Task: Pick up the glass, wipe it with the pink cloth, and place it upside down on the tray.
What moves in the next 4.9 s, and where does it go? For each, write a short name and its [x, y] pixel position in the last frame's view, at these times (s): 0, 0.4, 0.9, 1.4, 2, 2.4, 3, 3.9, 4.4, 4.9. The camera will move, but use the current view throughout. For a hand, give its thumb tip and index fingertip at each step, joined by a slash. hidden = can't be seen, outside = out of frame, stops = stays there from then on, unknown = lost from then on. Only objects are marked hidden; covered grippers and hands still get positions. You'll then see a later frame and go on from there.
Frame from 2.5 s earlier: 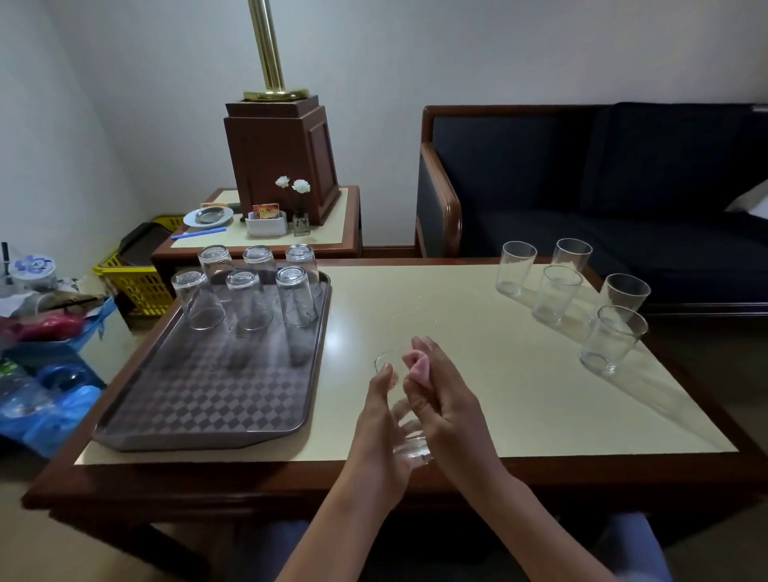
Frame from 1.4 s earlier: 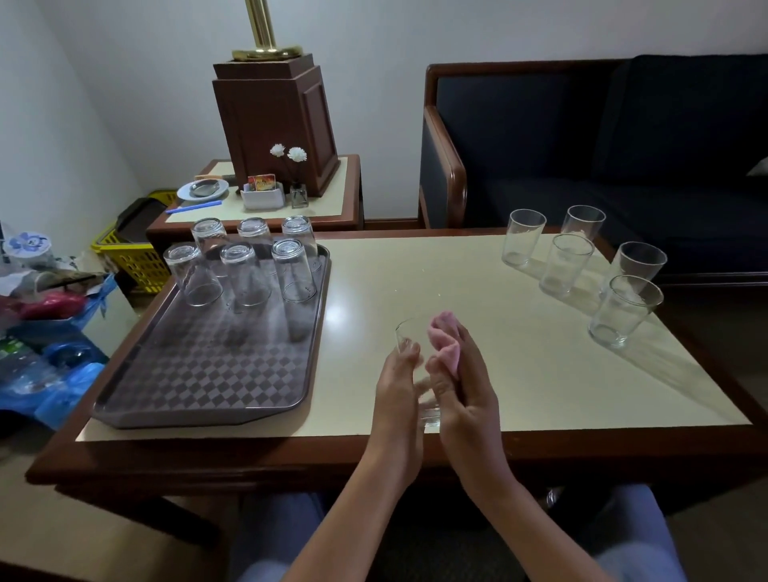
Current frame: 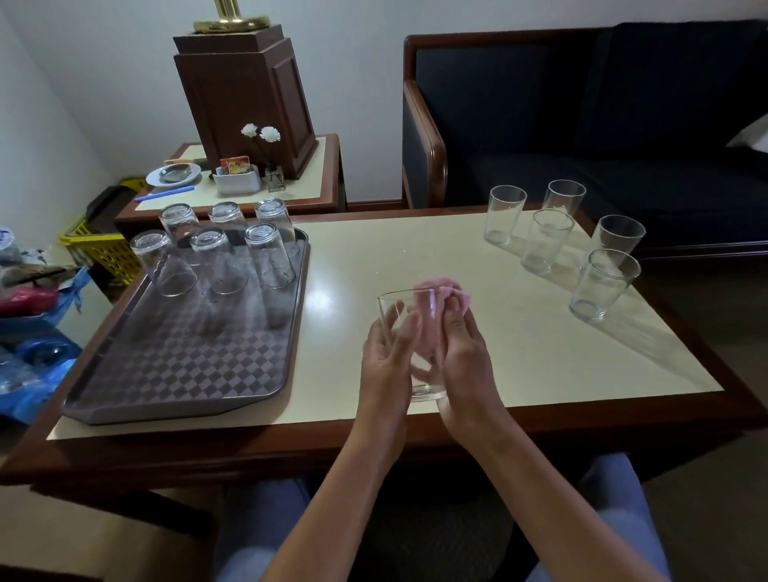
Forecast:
pink cloth: [440, 307] [439, 327] [416, 345] [455, 360] [408, 323] [420, 321] [315, 322] [318, 310] [315, 315] [524, 337]
clear drinking glass: [412, 343] [398, 347] [377, 349] [412, 352] [395, 374] [386, 376] [203, 349] [136, 299] [115, 300] [134, 303]
left hand: [425, 313]/[415, 301] [434, 310]/[389, 320] [392, 307]/[422, 323] [451, 358]/[407, 318] [433, 381]/[421, 337] [412, 360]/[393, 345] [220, 352]/[202, 324] [151, 297]/[100, 277] [140, 292]/[78, 287] [415, 319]/[411, 305]
right hand: [449, 296]/[420, 280] [425, 330]/[414, 304] [410, 365]/[415, 319] [455, 334]/[424, 339] [413, 340]/[392, 320] [428, 325]/[409, 310] [319, 328]/[321, 326] [317, 328]/[316, 324] [319, 319]/[315, 327] [528, 346]/[521, 342]

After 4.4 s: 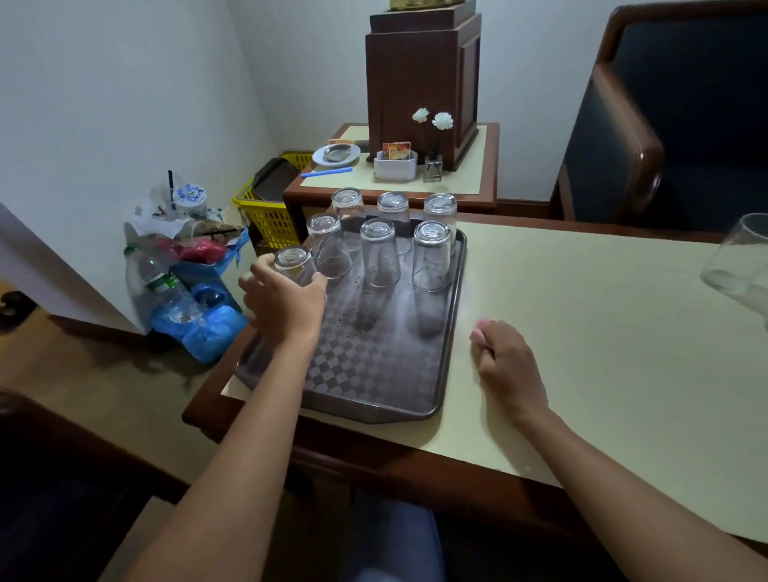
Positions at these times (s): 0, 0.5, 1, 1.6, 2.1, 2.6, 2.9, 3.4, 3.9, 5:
pink cloth: [479, 335] outside outside outside [756, 454] [662, 454] [679, 419] [708, 416] [706, 419] [677, 398]
clear drinking glass: [738, 256] [738, 256] [738, 256] [727, 274] [655, 425] [622, 422] [630, 442] [624, 427] [640, 441] [624, 427]
left hand: [318, 275]/[270, 261] [617, 375]/[611, 355] [765, 288]/[701, 239] outside/[725, 268] [713, 420]/[641, 397] [647, 421]/[666, 411] [652, 416]/[655, 412] [694, 397]/[609, 363] [702, 417]/[620, 373] [718, 424]/[617, 373]
right hand: [481, 339]/[476, 349] outside outside outside [759, 468]/[747, 463] [643, 487]/[653, 411] [700, 409]/[684, 346] [675, 437]/[703, 377] [728, 409]/[675, 379] [698, 391]/[658, 349]

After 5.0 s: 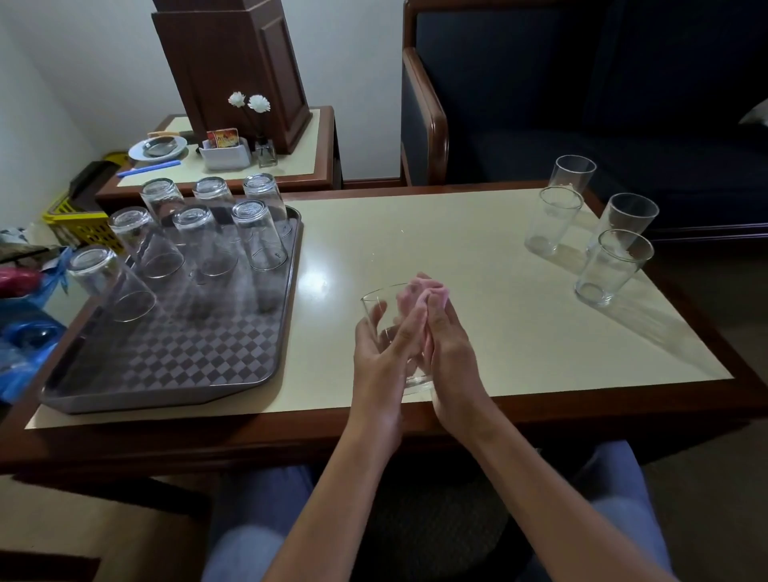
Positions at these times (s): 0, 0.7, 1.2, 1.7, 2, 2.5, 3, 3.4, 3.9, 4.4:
pink cloth: [422, 302] [440, 316] [429, 324] [441, 331] [434, 353] [412, 300] [387, 298] [357, 316] [337, 307] [339, 308]
clear drinking glass: [397, 336] [407, 345] [400, 337] [386, 325] [397, 316] [405, 355] [367, 364] [261, 366] [164, 314] [177, 292]
left hand: [433, 310]/[395, 297] [437, 313]/[420, 302] [420, 305]/[408, 312] [394, 293]/[396, 319] [424, 304]/[383, 294] [445, 371]/[423, 329] [390, 359]/[376, 327] [267, 329]/[274, 331] [188, 332]/[171, 293] [173, 321]/[189, 277]
right hand: [428, 292]/[409, 269] [443, 300]/[408, 290] [422, 325]/[415, 299] [437, 321]/[426, 305] [445, 322]/[418, 338] [407, 306]/[396, 313] [402, 306]/[378, 287] [355, 325]/[354, 324] [332, 320]/[333, 316] [335, 321]/[337, 313]

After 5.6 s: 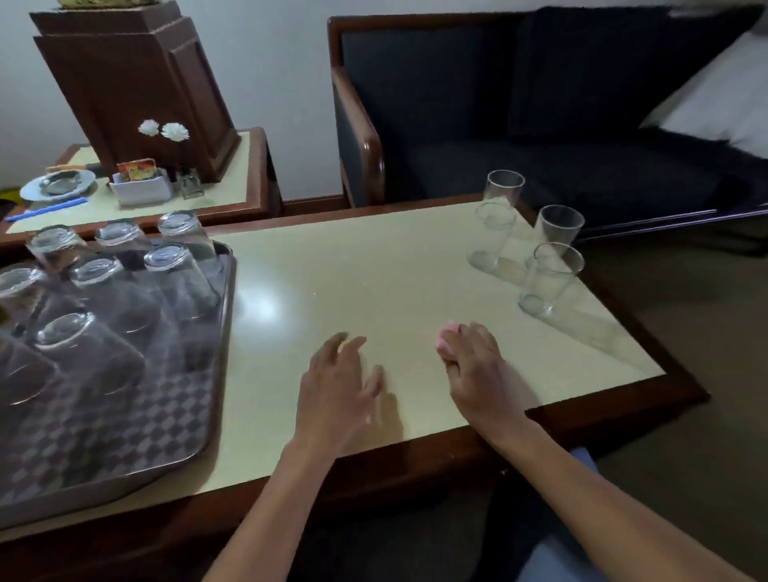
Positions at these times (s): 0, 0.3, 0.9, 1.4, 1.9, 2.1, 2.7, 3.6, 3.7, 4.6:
pink cloth: [448, 338] [487, 351] [487, 351] [498, 352] [415, 366] [355, 361] [323, 387] [324, 380] [310, 371] [293, 368]
clear drinking glass: [548, 280] [548, 280] [556, 279] [596, 330] [435, 383] [388, 388] [343, 403] [347, 401] [351, 395] [337, 410]
left hand: [377, 366]/[362, 334] [420, 357]/[400, 325] [419, 359]/[406, 328] [505, 373]/[513, 348] [423, 372]/[422, 372] [377, 393]/[372, 348] [313, 394]/[302, 353] [322, 390]/[301, 351] [335, 401]/[306, 349] [326, 414]/[305, 364]
right hand: [441, 347]/[444, 344] [510, 343]/[521, 324] [526, 280]/[563, 259] [590, 311]/[591, 293] [449, 351]/[423, 352] [391, 355]/[358, 360] [347, 380]/[351, 333] [334, 395]/[331, 366] [337, 388]/[340, 352] [338, 375]/[306, 371]

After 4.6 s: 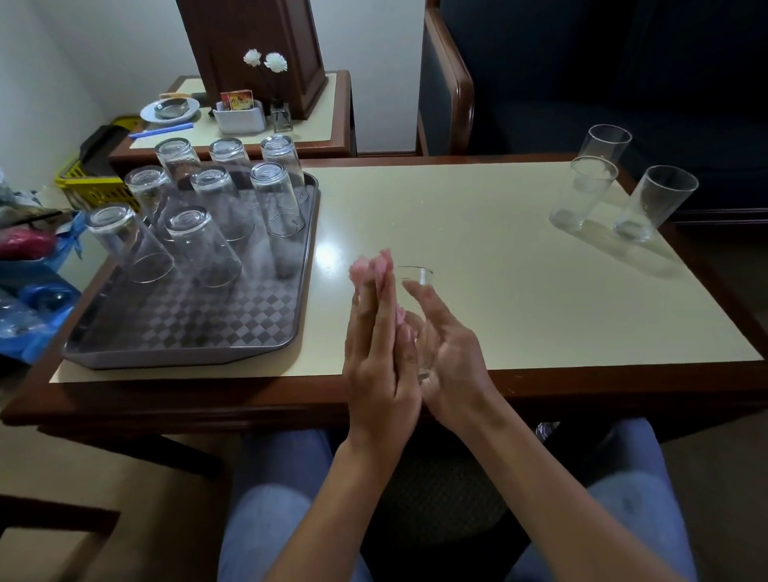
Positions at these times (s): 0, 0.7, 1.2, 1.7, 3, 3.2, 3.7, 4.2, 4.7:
pink cloth: [376, 276] [376, 268] [376, 269] [388, 280] [390, 298] [376, 306] [224, 329] [201, 331] [204, 331]
clear drinking glass: [412, 319] [409, 313] [408, 314] [412, 319] [403, 357] [392, 368] [323, 313] [272, 252] [273, 247]
left hand: [402, 321]/[387, 273] [387, 314]/[377, 266] [392, 314]/[381, 266] [377, 311]/[383, 277] [362, 301]/[392, 293] [345, 302]/[377, 298] [208, 316]/[217, 304] [189, 331]/[197, 333] [191, 326]/[199, 326]
right hand: [417, 287]/[385, 282] [387, 303]/[413, 257] [398, 297]/[411, 267] [390, 301]/[381, 299] [360, 363]/[369, 307] [351, 364]/[364, 328] [280, 323]/[307, 287] [264, 274]/[257, 235] [262, 250]/[244, 211]

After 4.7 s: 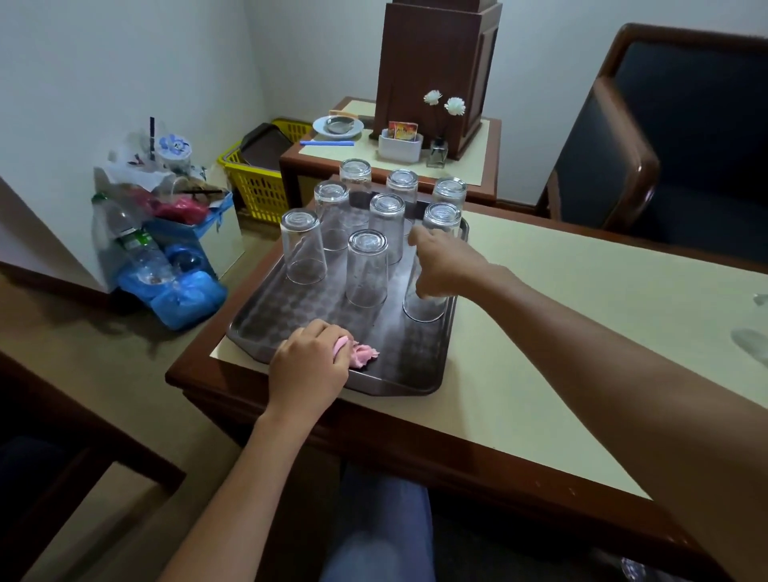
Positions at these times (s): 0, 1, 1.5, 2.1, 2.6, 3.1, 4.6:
pink cloth: [356, 353] [718, 393] [700, 418] [700, 418] [660, 382] [708, 407] [767, 441]
clear drinking glass: outside outside outside outside [595, 407] [606, 419] [672, 452]
left hand: [342, 343]/[347, 344] [697, 429]/[689, 395] outside/[748, 286] outside [645, 418]/[574, 365] [606, 398]/[614, 400] [711, 427]/[640, 386]
right hand: [425, 288]/[415, 245] outside outside outside [633, 397]/[644, 371] [683, 401]/[681, 381] [714, 425]/[743, 388]

